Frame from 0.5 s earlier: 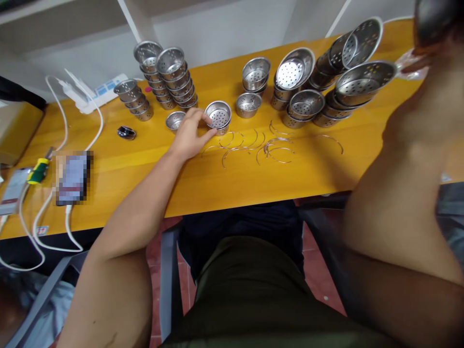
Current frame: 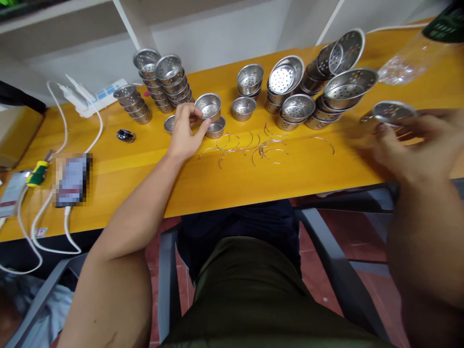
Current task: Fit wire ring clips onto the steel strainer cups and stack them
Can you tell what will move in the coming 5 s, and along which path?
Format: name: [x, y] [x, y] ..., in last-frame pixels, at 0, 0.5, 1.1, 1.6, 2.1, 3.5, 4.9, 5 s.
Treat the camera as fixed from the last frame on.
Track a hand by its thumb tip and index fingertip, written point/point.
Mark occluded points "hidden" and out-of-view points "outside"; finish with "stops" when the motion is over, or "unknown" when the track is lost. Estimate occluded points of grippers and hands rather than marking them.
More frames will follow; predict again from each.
perforated steel strainer cup: [208, 107] [197, 102] [203, 114] [203, 115] [199, 119] [201, 121] [212, 123] [212, 123]
curved wire ring clip: hidden hidden hidden hidden hidden [227, 149] [220, 110] [221, 110]
left hand: [207, 124]/[201, 114] [203, 120]/[196, 102] [214, 133]/[199, 96] [215, 135]/[197, 98] [215, 137]/[197, 104] [218, 140]/[199, 107] [222, 146]/[208, 109] [223, 146]/[208, 109]

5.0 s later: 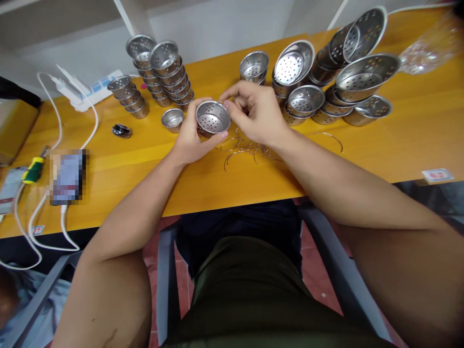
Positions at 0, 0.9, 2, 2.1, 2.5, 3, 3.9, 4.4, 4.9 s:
perforated steel strainer cup: [212, 118] [218, 126] [208, 123] [208, 124] [207, 123] [204, 116] [206, 119] [229, 102] [296, 99]
curved wire ring clip: [221, 103] [214, 118] [210, 131] [210, 131] [209, 131] [207, 125] [210, 131] hidden hidden
left hand: [223, 142]/[208, 102] [235, 154]/[219, 110] [226, 143]/[212, 108] [227, 141]/[212, 108] [225, 143]/[213, 108] [223, 129]/[205, 100] [227, 142]/[210, 101] [227, 140]/[207, 91] [220, 136]/[205, 103]
right hand: [216, 104]/[215, 106] [209, 113]/[208, 109] [213, 145]/[220, 129] [213, 144]/[220, 129] [215, 145]/[221, 129] [213, 125]/[218, 116] [214, 147]/[214, 119] [223, 148]/[225, 92] unknown

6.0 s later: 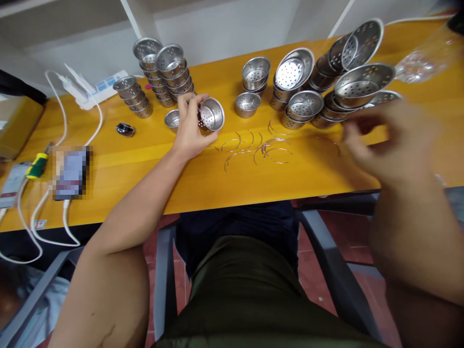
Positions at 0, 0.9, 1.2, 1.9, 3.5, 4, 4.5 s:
curved wire ring clip: hidden [255, 137] [245, 119] [243, 127] [233, 95] [218, 108] [215, 109]
left hand: [218, 132]/[206, 98] [223, 134]/[210, 102] [222, 130]/[207, 100] [218, 131]/[204, 99] [217, 130]/[201, 101] [222, 144]/[209, 106] [226, 147]/[211, 107]
right hand: [318, 140]/[315, 132] [269, 131]/[264, 131] [264, 112]/[258, 114] [232, 131]/[237, 124] [225, 95]/[229, 92] [211, 112]/[216, 112] [216, 113]/[212, 110]

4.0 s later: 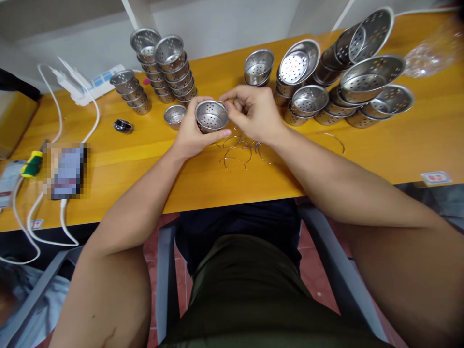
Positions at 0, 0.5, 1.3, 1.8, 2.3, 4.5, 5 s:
curved wire ring clip: [220, 102] [216, 104] [215, 120] [212, 125] [211, 125] hidden hidden
left hand: [224, 141]/[210, 101] [228, 144]/[212, 102] [222, 135]/[213, 108] [222, 138]/[212, 105] [222, 136]/[211, 105] [198, 114]/[188, 96] [193, 130]/[170, 110]
right hand: [212, 107]/[217, 107] [218, 108]/[213, 105] [213, 123]/[220, 117] [214, 134]/[222, 118] [215, 134]/[221, 122] unknown

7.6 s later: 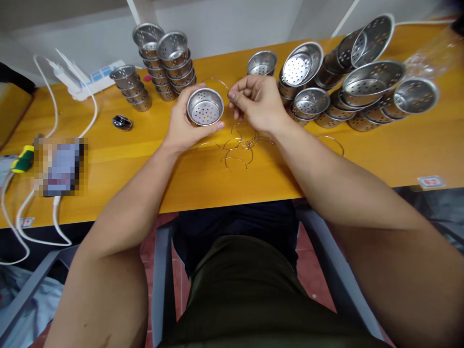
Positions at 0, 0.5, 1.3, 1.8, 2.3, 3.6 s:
perforated steel strainer cup: [204, 107] [212, 114] [218, 124] [213, 115] [217, 116] [209, 116]
curved wire ring clip: [218, 82] [225, 101] [228, 103] [217, 102] [216, 112] [210, 123]
left hand: [219, 134]/[204, 89] [226, 139]/[216, 100] [229, 151]/[221, 109] [225, 138]/[209, 103] [227, 145]/[211, 102] [220, 135]/[209, 108]
right hand: [216, 98]/[230, 97] [210, 125]/[223, 118] [225, 89]/[232, 92] [206, 108]/[220, 110] [207, 106]/[217, 100] [210, 130]/[220, 120]

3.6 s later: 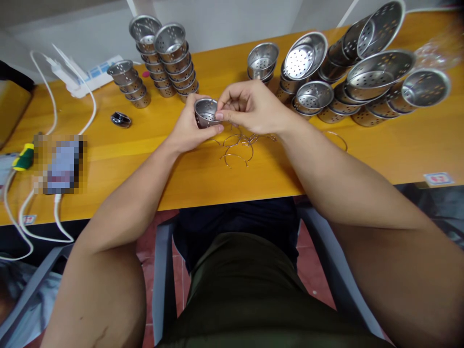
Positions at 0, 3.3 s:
perforated steel strainer cup: [207, 112] [449, 68]
left hand: [220, 132]/[209, 104] [209, 113]/[200, 102]
right hand: [208, 126]/[219, 116] [241, 101]/[257, 40]

